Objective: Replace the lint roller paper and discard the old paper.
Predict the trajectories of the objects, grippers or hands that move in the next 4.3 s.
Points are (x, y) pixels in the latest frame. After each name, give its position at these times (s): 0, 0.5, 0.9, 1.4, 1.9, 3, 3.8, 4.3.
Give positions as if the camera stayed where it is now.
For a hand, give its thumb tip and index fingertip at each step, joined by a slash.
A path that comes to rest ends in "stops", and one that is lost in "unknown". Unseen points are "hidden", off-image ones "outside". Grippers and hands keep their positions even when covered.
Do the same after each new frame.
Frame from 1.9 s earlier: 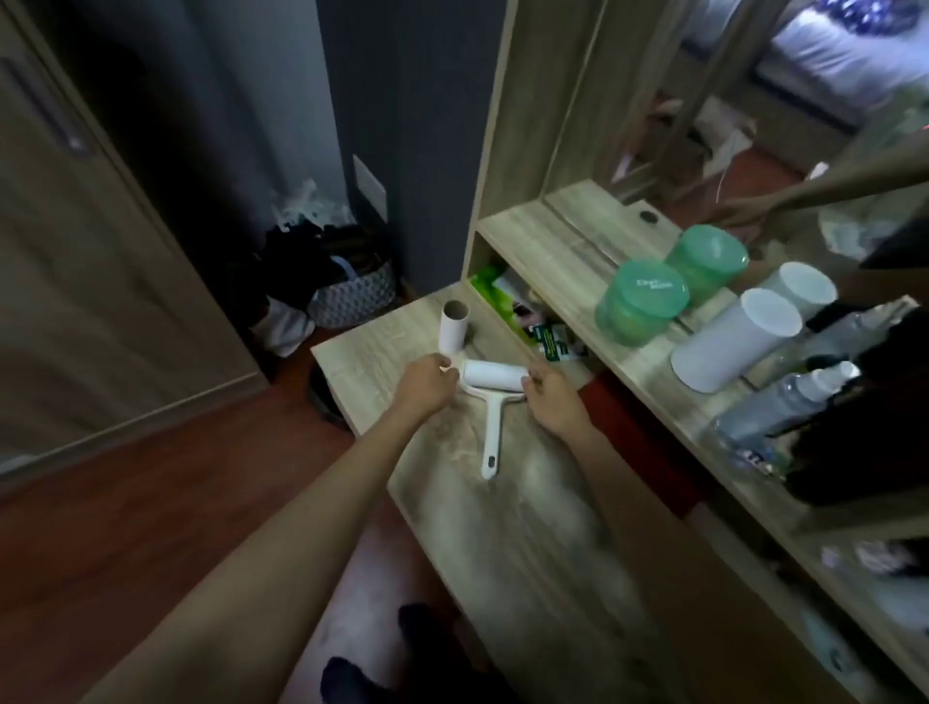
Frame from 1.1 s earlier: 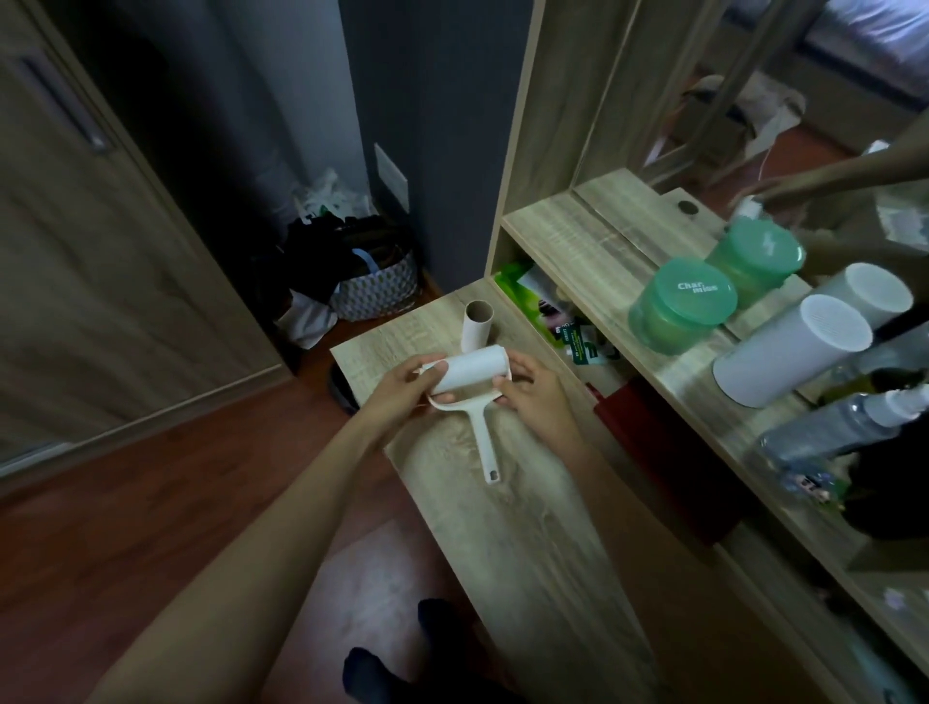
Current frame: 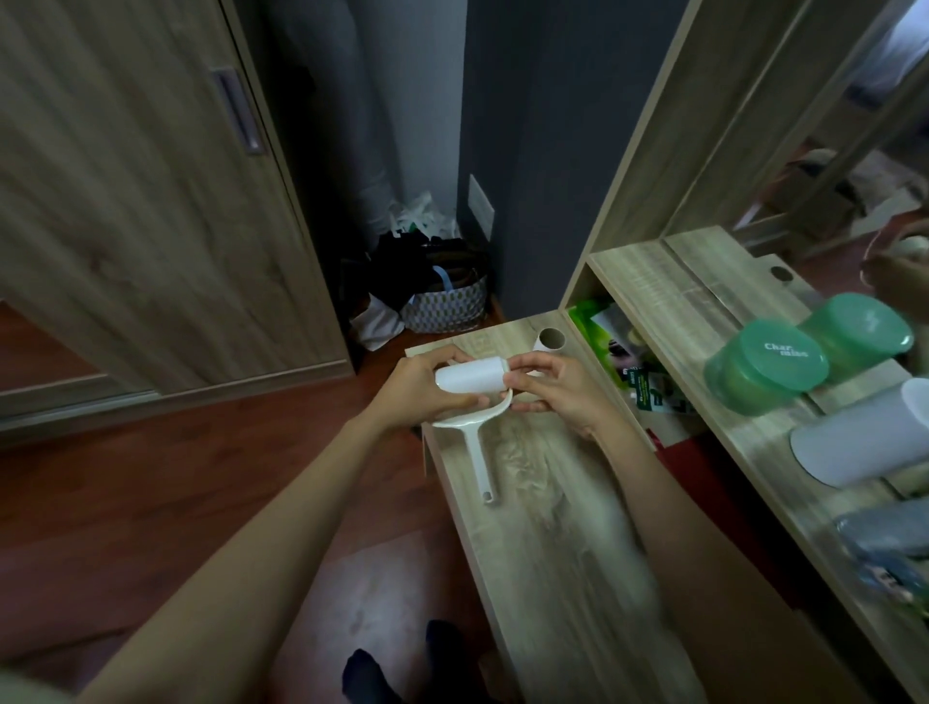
white lint roller handle: (472, 434) (479, 438) (480, 446) (486, 450) (512, 449) (568, 458) (565, 450) (565, 450)
white lint paper roll: (470, 377) (474, 377) (479, 387) (480, 387) (495, 385) (489, 394) (496, 384) (494, 389)
left hand: (487, 401)/(472, 371) (491, 402)/(476, 371) (492, 411)/(479, 381) (498, 408)/(481, 386) (503, 396)/(505, 361) (488, 390)/(492, 395) (482, 368)/(482, 375) (473, 368)/(473, 367)
right hand: (505, 379)/(504, 367) (513, 375)/(510, 371) (517, 393)/(514, 380) (513, 396)/(513, 382) (531, 381)/(529, 376) (573, 416)/(571, 421) (529, 377)/(531, 371) (511, 396)/(532, 388)

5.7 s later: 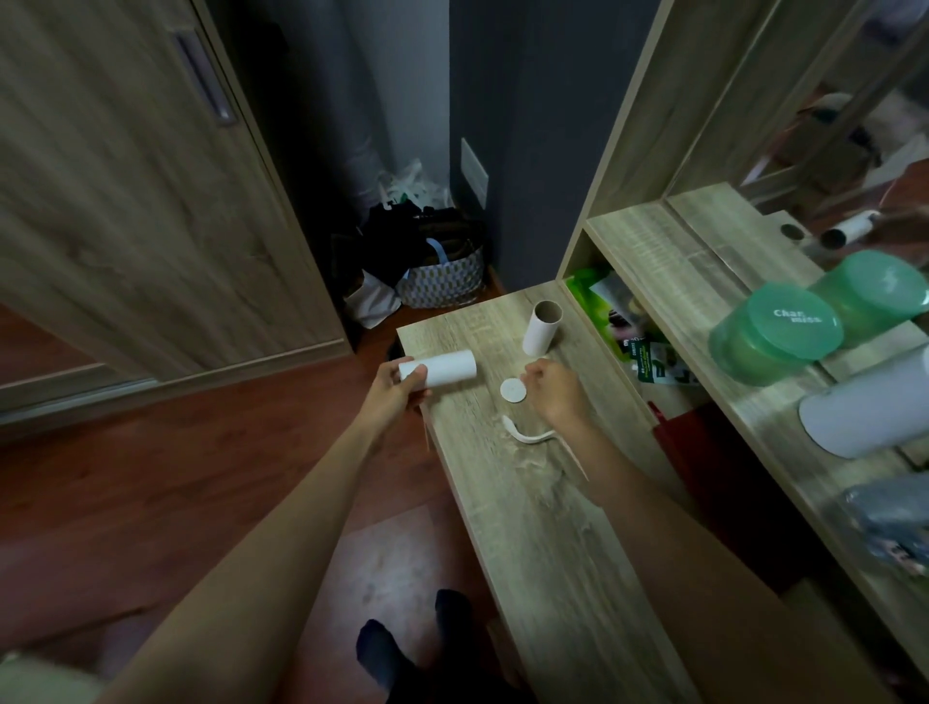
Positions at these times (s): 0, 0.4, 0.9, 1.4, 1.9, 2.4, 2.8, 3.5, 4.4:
white lint paper roll: (440, 369) (493, 374) (531, 366) (533, 366) (541, 361) (545, 358) (530, 341) (372, 289) (414, 329)
round white end cap: hidden hidden (493, 360) (496, 360) (485, 355) (468, 378) stops
left hand: (422, 370)/(412, 366) (478, 375)/(473, 354) (503, 367)/(504, 344) (510, 367)/(516, 346) (495, 360)/(493, 347) (466, 385)/(462, 369) (460, 341)/(462, 322) (353, 296)/(348, 289) (407, 345)/(399, 326)
right hand: (528, 374)/(528, 374) (514, 359)/(512, 363) (554, 355)/(546, 357) (557, 353)/(549, 356) (564, 353)/(558, 351) (560, 359)/(566, 345) (551, 344)/(554, 325) (432, 286)/(445, 287) (450, 295)/(464, 293)

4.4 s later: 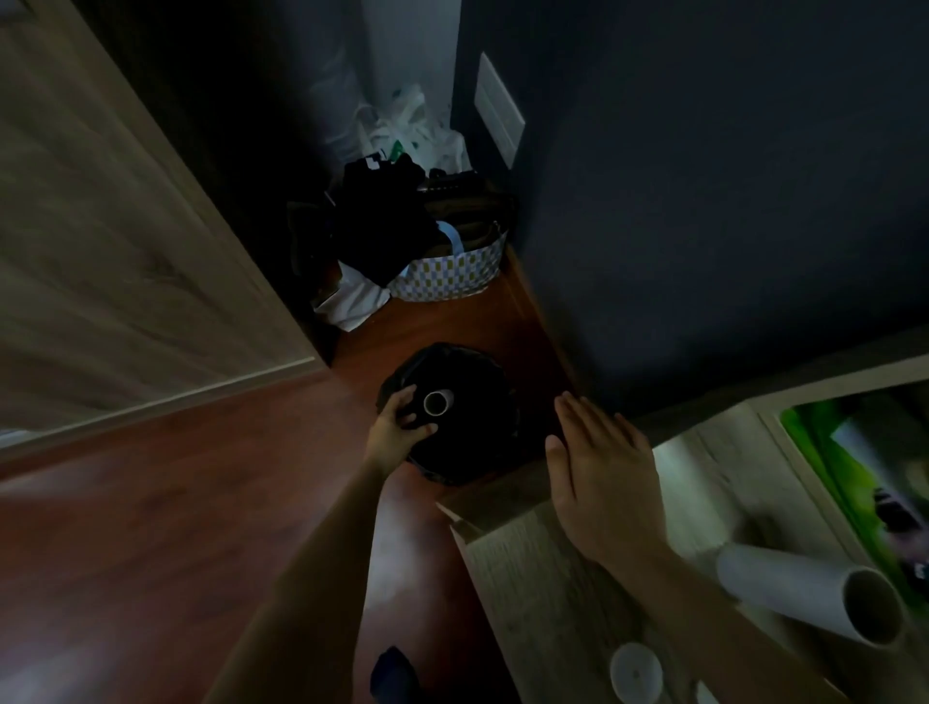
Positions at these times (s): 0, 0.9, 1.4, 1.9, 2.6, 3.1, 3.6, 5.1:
white lint paper roll: (438, 402) (480, 569) hidden hidden hidden hidden hidden hidden
white lint paper roll: (806, 592) (806, 592) (806, 592) (805, 603) (790, 690) outside (647, 663) outside
round white end cap: (721, 700) (721, 700) (721, 700) (721, 700) (721, 700) (721, 700) (722, 697) outside
round white end cap: (636, 674) (636, 674) (636, 674) (643, 676) outside outside hidden hidden
left hand: (431, 435)/(414, 394) (394, 551)/(413, 520) outside/(646, 636) outside/(646, 633) outside/(696, 667) outside/(733, 694) outside/(598, 680) outside
right hand: (555, 438)/(564, 408) (568, 451)/(558, 420) (902, 654)/(908, 563) (851, 653)/(847, 584) outside outside outside/(705, 646) outside/(847, 701)

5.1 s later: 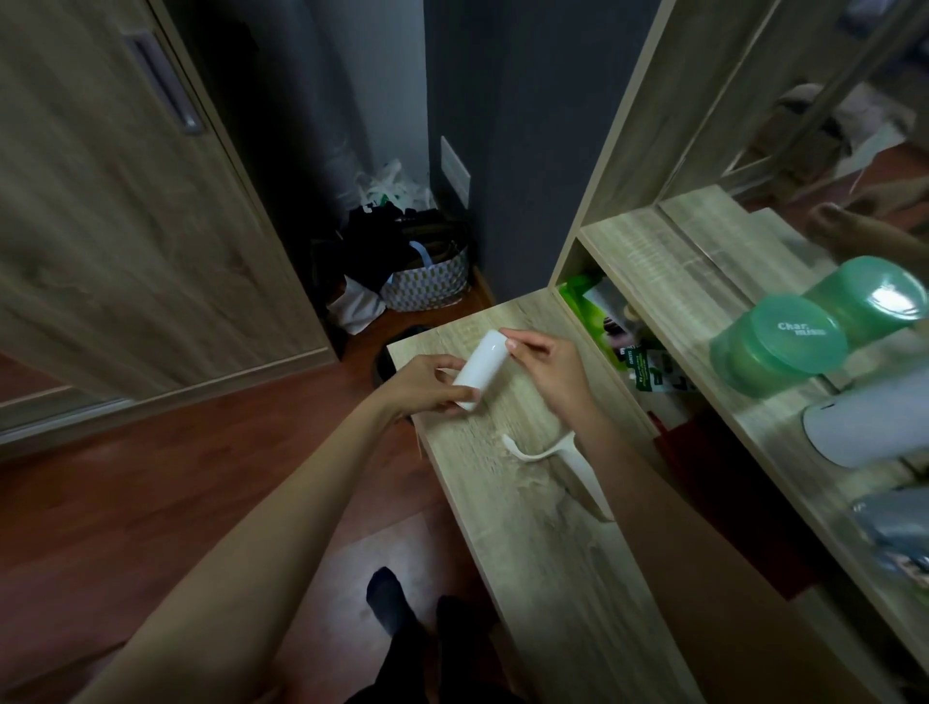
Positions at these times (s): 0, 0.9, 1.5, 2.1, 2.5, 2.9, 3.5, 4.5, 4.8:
white lint roller handle: (566, 449) (560, 449) (545, 421) (545, 401) (541, 403) (541, 403) (530, 416) (526, 410) (524, 410)
white lint paper roll: (480, 369) (481, 385) (476, 378) (489, 383) (487, 383) (489, 386) (493, 394) stops
left hand: (477, 393)/(473, 372) (492, 387)/(477, 377) (484, 368)/(464, 345) (495, 380)/(474, 351) (496, 381)/(476, 349) (500, 385)/(479, 350) (505, 393)/(492, 354) (495, 403)/(487, 360) (494, 402)/(490, 358)
right hand: (510, 345)/(503, 331) (565, 420)/(582, 423) (550, 379)/(543, 368) (538, 366)/(536, 346) (536, 365)/(534, 345) (541, 360)/(544, 365) (534, 365)/(533, 375) (530, 359)/(523, 365) (531, 362)/(523, 366)

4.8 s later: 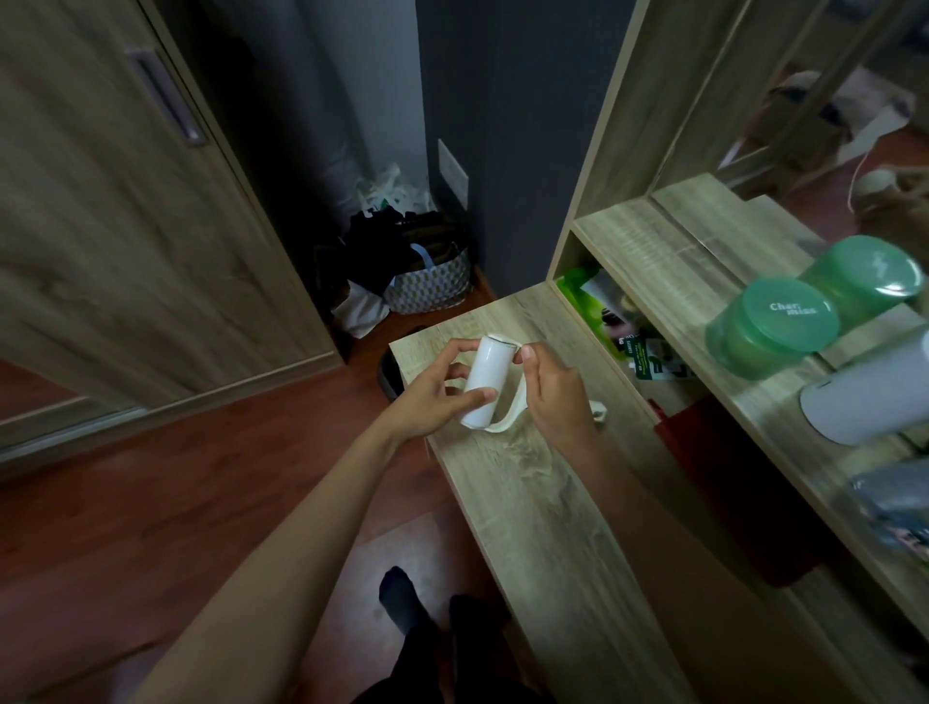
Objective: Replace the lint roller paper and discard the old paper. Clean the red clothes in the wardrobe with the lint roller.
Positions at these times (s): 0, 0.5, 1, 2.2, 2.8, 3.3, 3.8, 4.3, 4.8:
white lint roller handle: (521, 396) (495, 361) (503, 375) (229, 159) (193, 73) (161, 73) (33, 74) outside outside
white lint paper roll: (486, 383) (470, 312) (493, 324) (210, 111) (174, 27) (150, 29) (16, 26) outside outside
wooden sliding wardrobe door: (131, 218) (131, 218) (131, 218) (131, 218) outside outside outside outside outside
left hand: (493, 392)/(488, 349) (472, 326)/(473, 292) (465, 311)/(460, 292) (124, 134)/(101, 111) (164, 96)/(74, 20) (143, 104)/(52, 23) (12, 122)/outside outside outside
right hand: (527, 352)/(522, 356) (518, 353)/(497, 406) (518, 355)/(493, 405) (234, 141)/(228, 194) (199, 58)/(189, 107) (172, 62)/(153, 103) (50, 79)/(13, 97) outside outside

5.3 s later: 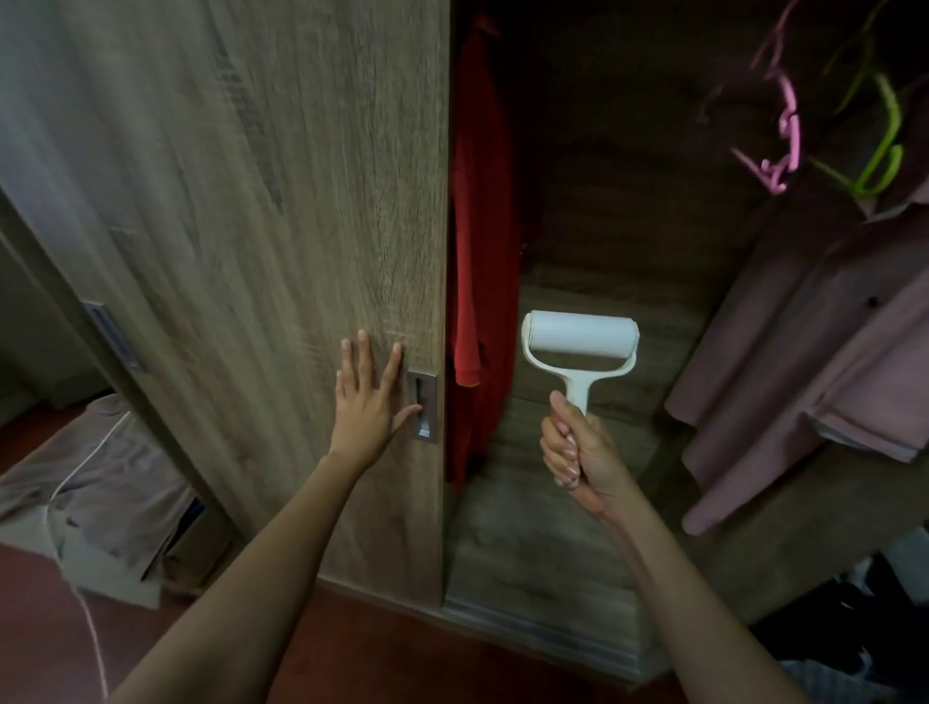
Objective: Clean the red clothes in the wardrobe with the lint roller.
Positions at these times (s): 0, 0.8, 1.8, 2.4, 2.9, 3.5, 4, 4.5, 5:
white lint roller handle: (578, 385) (556, 366) (581, 314) (439, 210) (418, 258) (402, 265) (430, 185) (481, 211) (490, 210)
white lint paper roll: (581, 334) (559, 316) (582, 262) (419, 138) (396, 197) (378, 206) (410, 108) (468, 148) (476, 154)
wooden sliding wardrobe door: (269, 290) (250, 280) (192, 110) stops
red shirt: (485, 261) (485, 261) (478, 253) (433, 266) (443, 257) (433, 264) (413, 256) (440, 247) (445, 245)
left hand: (421, 407)/(392, 342) (400, 397)/(369, 340) (414, 320)/(422, 284) (218, 262)/(251, 203) (236, 283)/(266, 221) (231, 292)/(270, 211) (220, 284)/(262, 203) (277, 281)/(274, 203) (272, 279)/(278, 204)
right hand: (552, 395)/(567, 433) (526, 377)/(544, 413) (555, 327)/(569, 367) (429, 214)/(440, 278) (407, 269)/(422, 318) (387, 279)/(408, 324) (415, 196)/(430, 250) (466, 211)/(477, 257) (473, 199)/(475, 239)

